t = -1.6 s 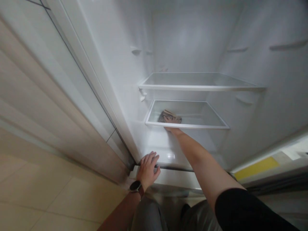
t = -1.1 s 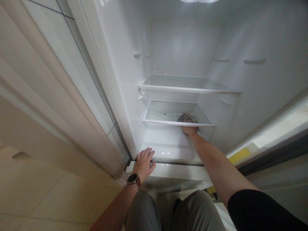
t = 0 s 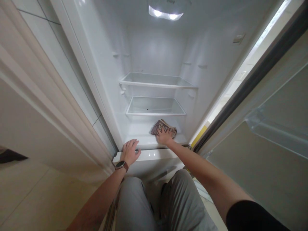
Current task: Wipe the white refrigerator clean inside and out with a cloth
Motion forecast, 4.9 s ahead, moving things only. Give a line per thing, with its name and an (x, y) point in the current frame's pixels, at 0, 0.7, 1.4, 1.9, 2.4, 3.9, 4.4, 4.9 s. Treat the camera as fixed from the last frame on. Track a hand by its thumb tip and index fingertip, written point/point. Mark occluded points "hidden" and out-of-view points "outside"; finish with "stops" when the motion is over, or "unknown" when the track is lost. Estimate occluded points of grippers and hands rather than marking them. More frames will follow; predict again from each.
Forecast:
brown patterned cloth: (163, 129) (144, 130) (144, 131) (144, 130) (145, 133) (161, 135) (161, 138) (162, 138)
right hand: (156, 136)/(158, 130) (136, 138)/(137, 131) (136, 138)/(137, 131) (136, 138)/(137, 131) (140, 141)/(138, 134) (157, 146)/(155, 136) (157, 148)/(154, 138) (158, 149)/(155, 140)

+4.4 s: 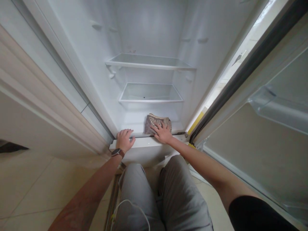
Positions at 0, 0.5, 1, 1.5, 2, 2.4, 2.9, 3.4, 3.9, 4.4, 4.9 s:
brown patterned cloth: (157, 125) (158, 126) (159, 127) (152, 122) (152, 124) (152, 124) (152, 124) (150, 124) (137, 118) (146, 112) (161, 107)
left hand: (133, 137)/(134, 132) (133, 137)/(134, 132) (134, 136)/(134, 131) (133, 136)/(133, 132) (133, 137)/(133, 132) (133, 137)/(133, 132) (133, 135)/(133, 132) (157, 124)/(156, 117) (148, 120)/(141, 113) (157, 111)/(152, 107) (168, 107)/(167, 103)
right hand: (154, 135)/(150, 126) (154, 137)/(151, 127) (155, 137)/(152, 127) (148, 131)/(148, 123) (166, 134)/(167, 128) (166, 123)/(166, 120) (164, 120)/(163, 119) (166, 122)/(164, 121) stops

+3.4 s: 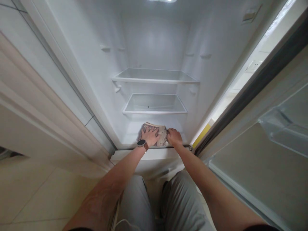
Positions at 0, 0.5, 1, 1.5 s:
brown patterned cloth: (153, 135) (140, 128) (150, 122) (165, 116)
left hand: (160, 135)/(159, 128) (151, 130)/(145, 123) (161, 121)/(155, 116) (172, 117)/(171, 113)

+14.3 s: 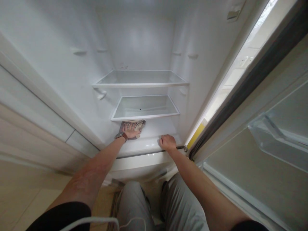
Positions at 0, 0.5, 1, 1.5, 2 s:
brown patterned cloth: (131, 128) (135, 132) (143, 129) (131, 129) (133, 131)
left hand: (140, 132)/(135, 124) (146, 135)/(140, 127) (153, 132)/(147, 125) (143, 131)/(136, 124) (145, 134)/(138, 126)

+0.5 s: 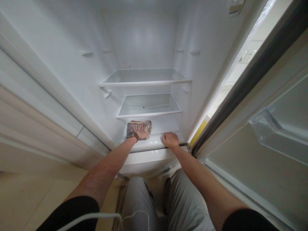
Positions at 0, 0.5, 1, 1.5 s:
brown patterned cloth: (139, 129) (147, 126) (135, 126) (137, 128)
left hand: (150, 132)/(144, 124) (157, 129)/(151, 122) (146, 127)/(139, 121) (148, 131)/(142, 123)

